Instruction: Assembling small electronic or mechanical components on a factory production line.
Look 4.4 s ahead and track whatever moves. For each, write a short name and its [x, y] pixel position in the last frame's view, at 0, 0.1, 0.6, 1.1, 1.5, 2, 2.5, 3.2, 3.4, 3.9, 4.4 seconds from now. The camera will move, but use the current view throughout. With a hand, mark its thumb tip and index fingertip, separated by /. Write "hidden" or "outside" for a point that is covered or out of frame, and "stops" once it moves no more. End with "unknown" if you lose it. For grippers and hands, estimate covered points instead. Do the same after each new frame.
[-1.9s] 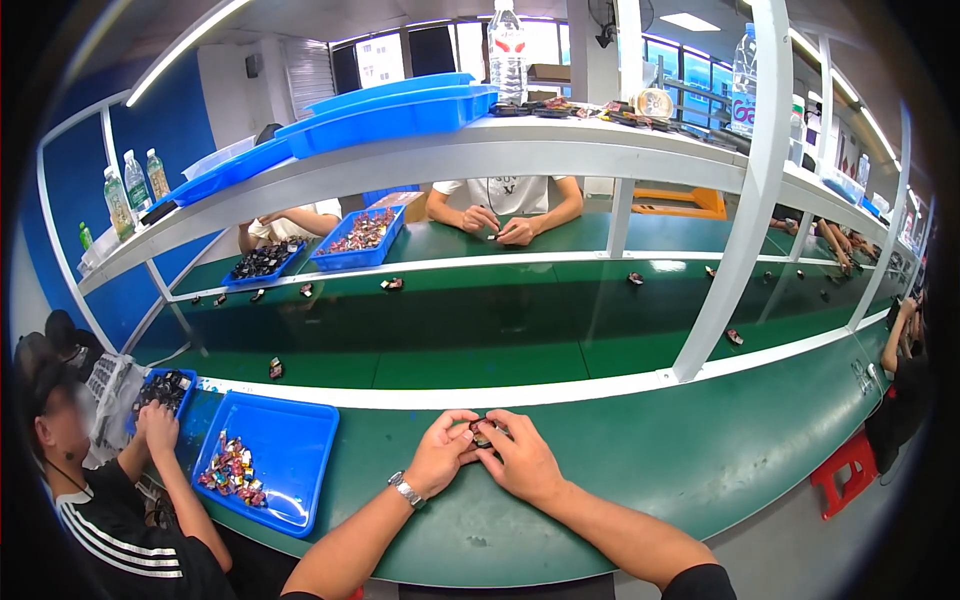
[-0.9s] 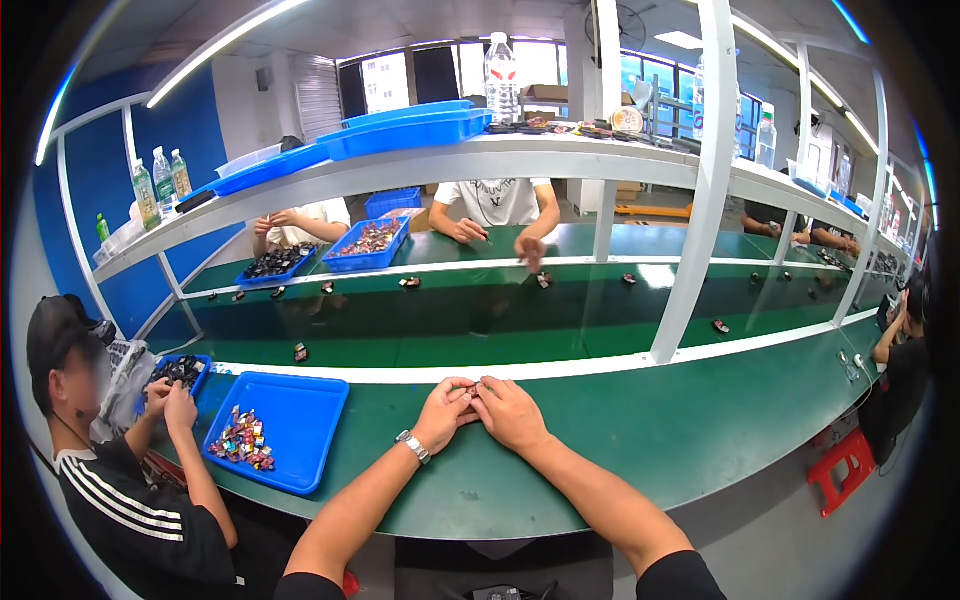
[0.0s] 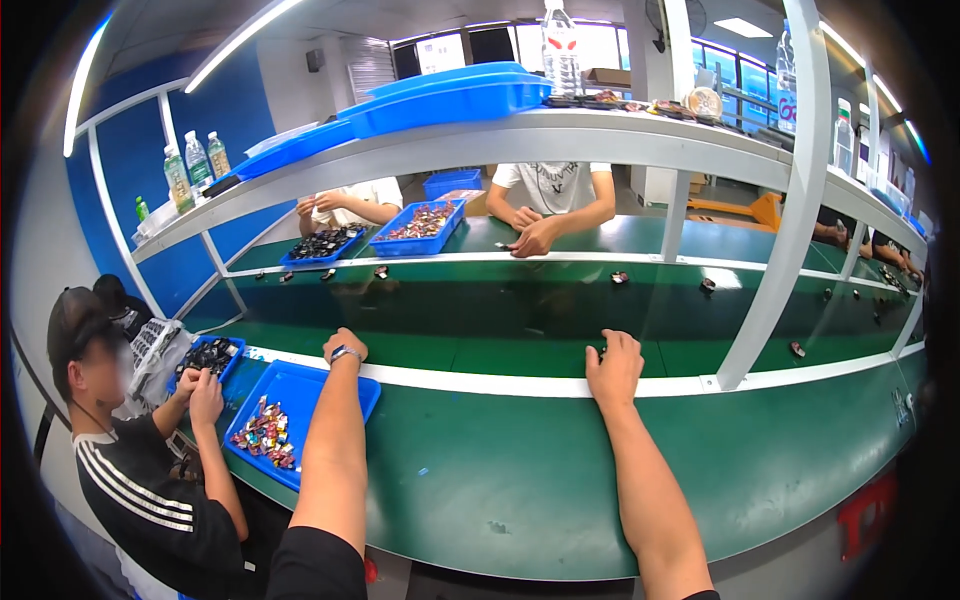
small black electronic module with battery: [415, 363] [428, 366] [505, 381] [508, 386] [516, 389] [520, 385] stops
left hand: [354, 344]/[344, 339] [351, 341]/[344, 336] [516, 392]/[525, 352] [520, 385]/[526, 351] [520, 382]/[531, 362] [521, 382]/[531, 370] [526, 394]/[537, 372] [523, 387]/[533, 372] stops
right hand: [593, 353]/[607, 334] [588, 352]/[601, 333] [562, 367]/[563, 353] [539, 394]/[533, 374] [537, 390]/[530, 373] [538, 397]/[539, 388] [538, 394]/[536, 389] [534, 395]/[534, 389] [533, 397]/[533, 391] [534, 395]/[532, 388] [530, 396]/[525, 385]

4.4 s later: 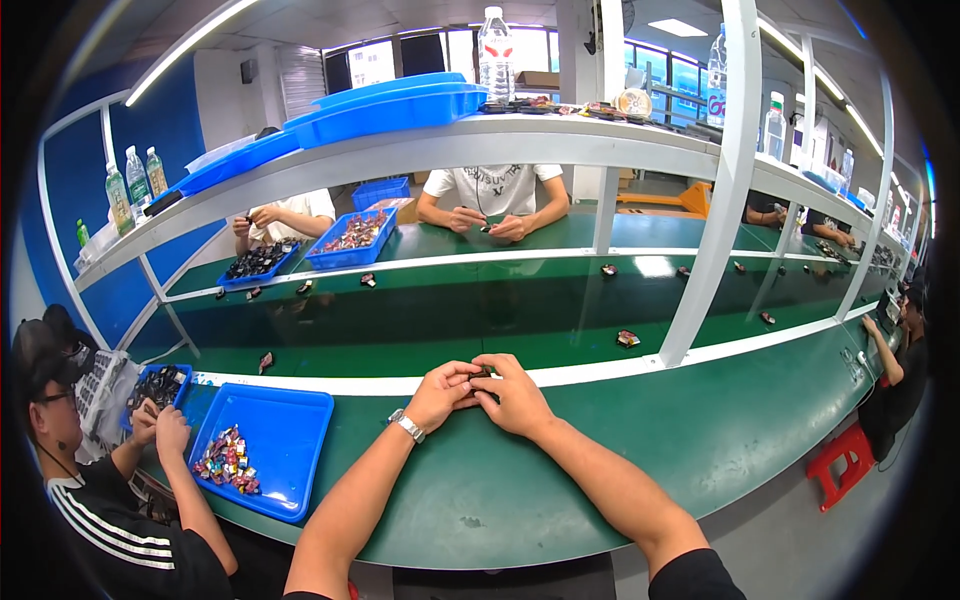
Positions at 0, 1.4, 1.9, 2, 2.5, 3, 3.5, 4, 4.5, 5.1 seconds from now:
right hand: [480, 393]/[474, 383] [484, 387]/[480, 378] [481, 386]/[480, 380] [489, 384]/[487, 378] [485, 385]/[482, 377] [484, 386]/[483, 377] [484, 384]/[484, 378] [484, 384]/[483, 378] [488, 381]/[483, 371] [487, 379]/[485, 367]

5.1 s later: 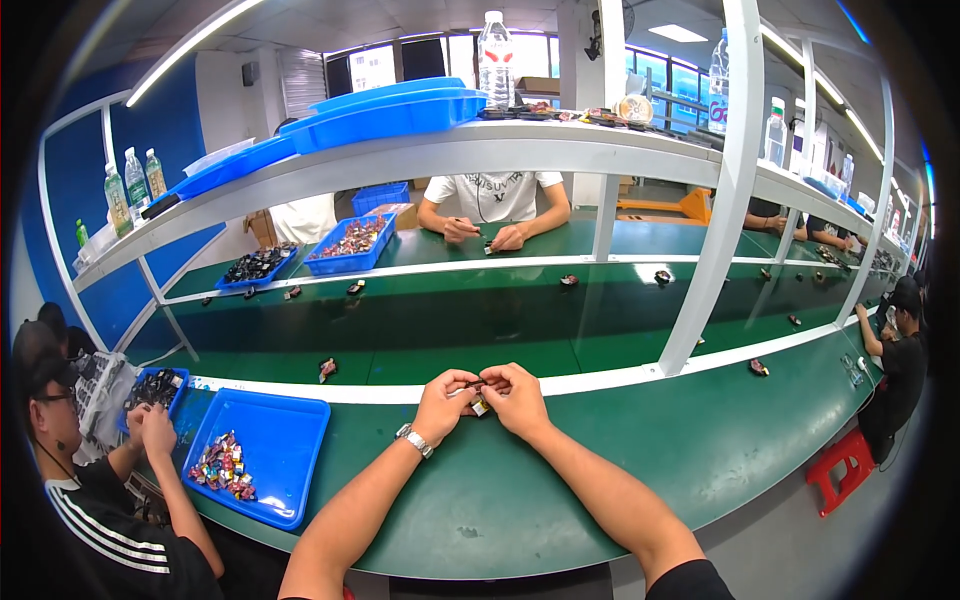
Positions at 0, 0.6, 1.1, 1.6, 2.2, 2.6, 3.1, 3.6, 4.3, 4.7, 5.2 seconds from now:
small black electronic module with battery: [477, 393] [479, 393] [478, 392] [480, 393] [479, 392] [480, 396] [575, 351] stops
small black electronic module with battery: [758, 366] [758, 366] [758, 366] [758, 366] [758, 366] [758, 366] [758, 366] [755, 366] [651, 417] [483, 455] [476, 472]
small black electronic module with battery: [327, 369] [327, 369] [327, 369] [327, 369] [327, 369] [327, 369] [327, 369] [327, 369] [386, 351] [390, 371] [442, 372]
left hand: [474, 388]/[476, 381] [475, 388]/[475, 382] [478, 396]/[478, 381] [475, 399]/[476, 380] [470, 387]/[470, 378] [472, 390]/[471, 382] [478, 391]/[480, 379] [468, 396]/[473, 389] [394, 350]/[393, 343] [409, 369]/[403, 357] [462, 373]/[463, 365]
right hand: [485, 387]/[484, 375] [484, 387]/[482, 377] [488, 385]/[485, 379] [479, 395]/[479, 390] [481, 391]/[479, 377] [482, 389]/[479, 378] [560, 351]/[565, 341] [758, 380]/[767, 368] [639, 430]/[649, 408] [471, 471]/[476, 443] [483, 393]/[486, 383]

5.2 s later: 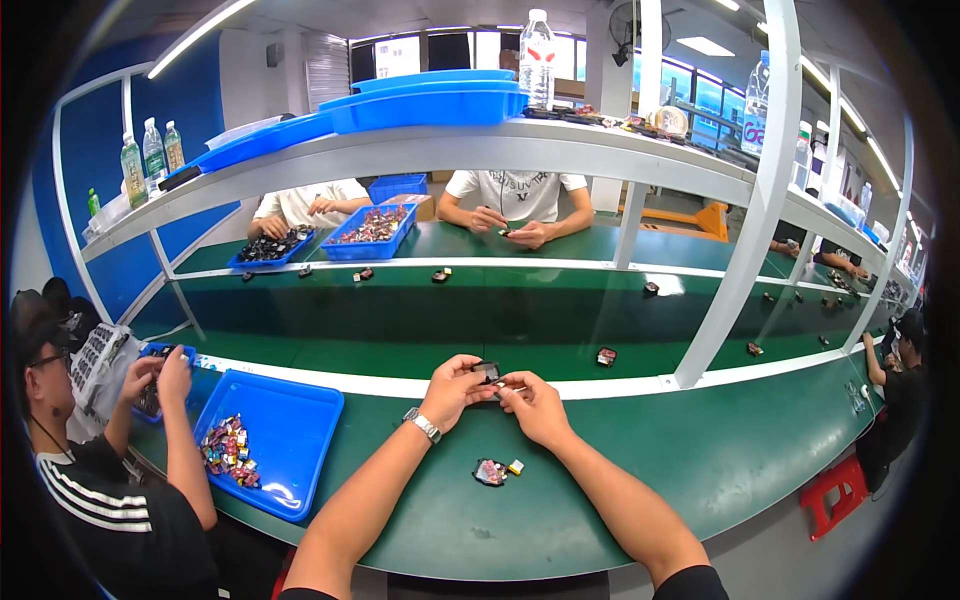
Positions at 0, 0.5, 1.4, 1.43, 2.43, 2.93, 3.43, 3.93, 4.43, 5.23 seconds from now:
small black electronic module with battery: [486, 374] [497, 393] [502, 390] [502, 390] [500, 394] [498, 398] [500, 390] stops
left hand: [481, 371]/[482, 363] [494, 391]/[501, 372] [494, 393]/[506, 373] [494, 394]/[505, 373] [490, 389]/[493, 381] [491, 390]/[494, 388] [488, 386]/[494, 378] stops

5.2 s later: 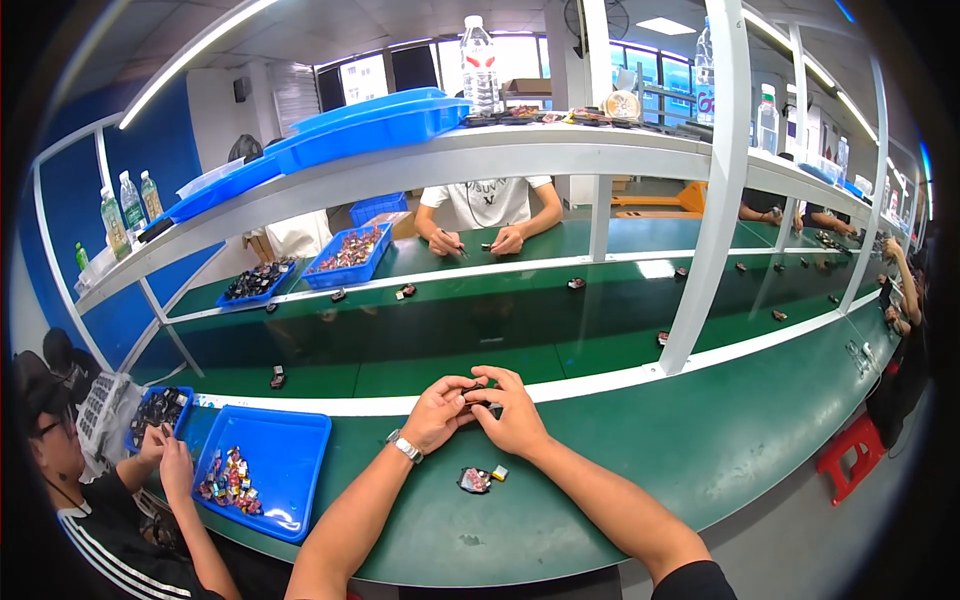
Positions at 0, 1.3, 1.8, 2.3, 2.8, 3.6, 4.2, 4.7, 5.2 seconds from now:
small black electronic module with battery: [475, 480] [475, 480] [475, 480] [475, 480] [475, 480] [475, 480] [475, 480] [474, 479] [505, 421]
small black electronic module with battery: [474, 397] [471, 398] [471, 400] [473, 398] [471, 397] [471, 395] [545, 357] [593, 347] [593, 347]
left hand: [464, 398]/[470, 383] [466, 394]/[474, 381] [469, 396]/[475, 382] [466, 395]/[473, 382] [466, 394]/[473, 381] [459, 393]/[468, 379] [463, 388]/[468, 373] [472, 396]/[479, 387] [494, 412]/[513, 405]
right hand: [477, 408]/[471, 398] [485, 404]/[480, 394] [483, 401]/[479, 394] [483, 404]/[477, 391] [484, 399]/[479, 394] [473, 413]/[472, 389] [543, 360]/[549, 348] [487, 495]/[494, 455] [508, 439]/[520, 407]

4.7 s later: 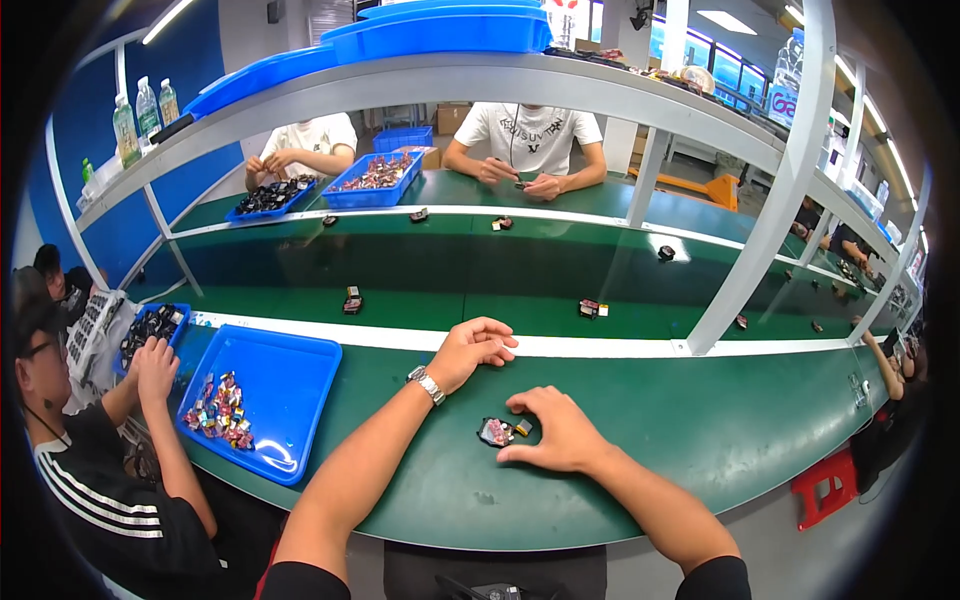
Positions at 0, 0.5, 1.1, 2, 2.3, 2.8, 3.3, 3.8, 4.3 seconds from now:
small black electronic module with battery: [497, 432] [540, 373] [542, 370] [546, 380] [542, 381] [545, 375] stops
left hand: [500, 341]/[507, 332] [526, 362]/[544, 357] [528, 356]/[540, 353] [530, 380]/[537, 371] [529, 378]/[534, 373] [525, 372]/[539, 356] [527, 370]/[536, 356] [527, 370]/[533, 354] [525, 367]/[528, 353]
right hand: [504, 450]/[516, 408] [535, 392]/[554, 361] [552, 383]/[548, 367] [549, 384]/[551, 377] [546, 389]/[546, 381] [543, 383]/[540, 373] stops

